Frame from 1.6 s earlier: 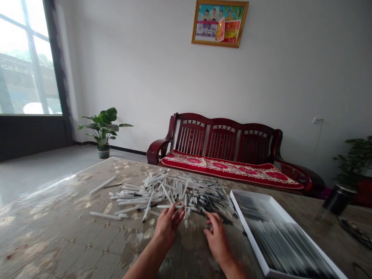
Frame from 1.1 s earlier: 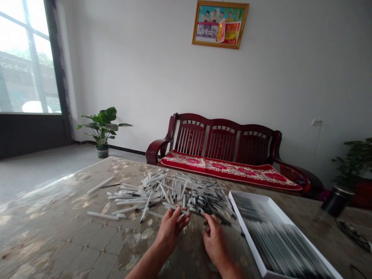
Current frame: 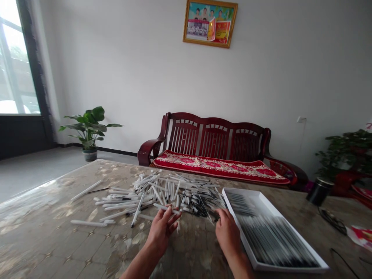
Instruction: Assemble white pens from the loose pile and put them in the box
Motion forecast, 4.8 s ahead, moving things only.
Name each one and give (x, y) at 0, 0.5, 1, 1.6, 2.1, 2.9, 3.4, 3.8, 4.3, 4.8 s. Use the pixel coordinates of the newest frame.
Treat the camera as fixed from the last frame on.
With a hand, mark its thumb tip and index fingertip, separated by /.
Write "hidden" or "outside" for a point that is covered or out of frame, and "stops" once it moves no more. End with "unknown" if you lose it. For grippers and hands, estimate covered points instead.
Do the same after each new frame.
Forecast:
white pen barrel: (167, 209) (169, 210) (173, 213) (178, 215) (178, 216) (180, 218) (172, 212) (164, 201) (170, 205) (176, 211)
left hand: (172, 208)/(171, 207) (174, 208)/(172, 208) (183, 213)/(179, 213) (186, 215)/(182, 214) (186, 216)/(182, 217) (186, 218)/(183, 219) (174, 207)/(175, 213) (168, 207)/(169, 204) (168, 210)/(172, 207) (174, 213)/(178, 211)
right hand: (223, 221)/(213, 212) (219, 220)/(214, 220) (196, 219)/(195, 220) (195, 222)/(195, 221) (195, 221)/(194, 223) (195, 219)/(195, 232) (201, 215)/(196, 223) (198, 225)/(187, 217) (187, 221)/(180, 223) (192, 225)/(187, 225)

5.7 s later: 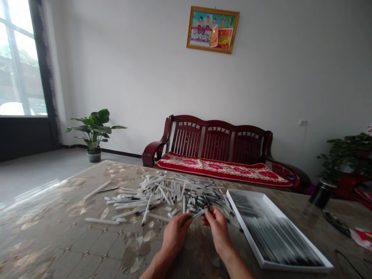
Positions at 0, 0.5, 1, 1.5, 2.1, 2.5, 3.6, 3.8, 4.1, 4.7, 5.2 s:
white pen barrel: (196, 215) (197, 216) (199, 213) (234, 212) (266, 221) hidden hidden hidden hidden hidden hidden
white pen barrel: hidden hidden hidden hidden hidden hidden hidden (181, 206) (174, 200) (174, 202) (169, 204)
left hand: (190, 220)/(194, 217) (190, 219)/(194, 217) (192, 220)/(194, 214) (191, 218)/(191, 211) (183, 216)/(187, 216) (181, 219)/(185, 218) (172, 214)/(180, 200) (177, 214)/(185, 205) (180, 208)/(182, 209) (179, 203)/(177, 202) (172, 204)/(172, 203)
right hand: (205, 209)/(205, 209) (203, 210)/(205, 212) (204, 212)/(202, 212) (236, 201)/(235, 206) (271, 226)/(268, 221) (243, 209)/(243, 211) unknown

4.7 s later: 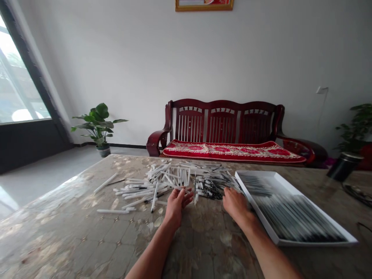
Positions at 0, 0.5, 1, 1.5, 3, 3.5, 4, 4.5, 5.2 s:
white pen barrel: (180, 188) (176, 190) (177, 190) (177, 191) (182, 198) (181, 201) (190, 186) stops
thin black ink refill: hidden (208, 192) (197, 199) (199, 197) hidden hidden hidden hidden hidden
left hand: (185, 188)/(184, 188) (179, 190)/(179, 189) (181, 188)/(179, 189) (182, 189)/(181, 190) (189, 197)/(187, 198) (190, 198)/(187, 200) (197, 184)/(195, 185) (199, 184)/(197, 185) (200, 183)/(198, 186)
right hand: (227, 195)/(226, 194) (217, 194)/(214, 193) (208, 203)/(204, 203) (210, 199)/(206, 199) (214, 190)/(213, 192) (222, 197)/(218, 196) (209, 188)/(208, 188) stops

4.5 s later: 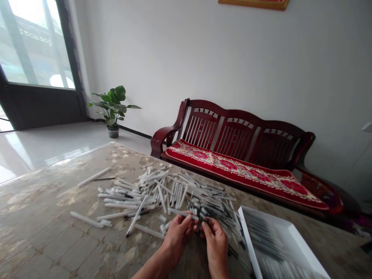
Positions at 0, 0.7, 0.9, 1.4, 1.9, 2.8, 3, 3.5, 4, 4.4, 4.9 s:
white pen barrel: (183, 214) (185, 214) (185, 214) (187, 217) (189, 217) (190, 217) (191, 218) (189, 216) (212, 215) (212, 215) (206, 215)
left hand: (194, 215)/(191, 214) (195, 215)/(192, 214) (195, 215)/(193, 215) (199, 219)/(195, 219) (200, 221)/(197, 221) (201, 222)/(197, 224) (201, 223)/(197, 224) (200, 223)/(197, 224) (187, 217)/(188, 214) (185, 223)/(190, 218) (183, 213)/(184, 212)
right hand: (203, 222)/(203, 219) (202, 220)/(202, 219) (203, 220)/(201, 219) (206, 222)/(202, 229) (206, 223)/(202, 233) (202, 225)/(200, 233) (205, 224)/(199, 235) (202, 224)/(198, 235) (220, 217)/(217, 214) stops

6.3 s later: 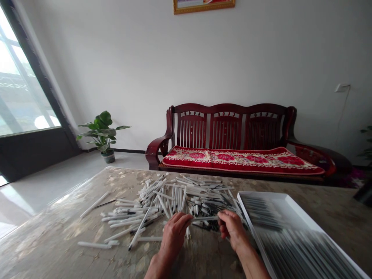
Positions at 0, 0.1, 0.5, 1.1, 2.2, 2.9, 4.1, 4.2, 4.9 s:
white pen barrel: (205, 219) (205, 219) (203, 212) (232, 214) (302, 230) (306, 248) hidden hidden hidden
white pen barrel: hidden hidden hidden hidden hidden hidden (185, 194) (184, 196) (175, 210)
translucent pen cap: (191, 220) (192, 220) (192, 216) (222, 220) (305, 248) hidden hidden hidden hidden
left hand: (190, 220)/(194, 220) (190, 220)/(194, 220) (190, 219)/(191, 216) (192, 222)/(194, 220) (189, 219)/(189, 216) (181, 214)/(182, 211) (168, 211)/(171, 205) (170, 212)/(174, 203) (179, 210)/(181, 211)
right hand: (217, 213)/(219, 218) (216, 213)/(220, 218) (208, 210)/(207, 207) (233, 207)/(233, 208) (297, 220)/(294, 216) (315, 253)/(304, 244) (183, 201)/(184, 200) unknown

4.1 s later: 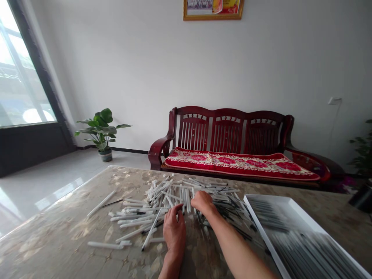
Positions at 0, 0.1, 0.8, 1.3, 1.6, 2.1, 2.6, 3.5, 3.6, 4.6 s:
white pen barrel: (194, 195) (193, 197) (188, 210) (194, 213) (191, 213) (194, 213) (198, 217) stops
thin black ink refill: hidden hidden hidden (240, 232) (220, 226) (215, 224) hidden hidden hidden hidden
small black pen tip: hidden hidden hidden hidden hidden hidden hidden (236, 228) (227, 222) (212, 217)
left hand: (179, 212)/(182, 205) (182, 213)/(185, 203) (192, 210)/(193, 211) (200, 211)/(195, 212) (197, 212)/(195, 214) (201, 212)/(195, 214) (211, 219)/(208, 220) (203, 216)/(199, 215) stops

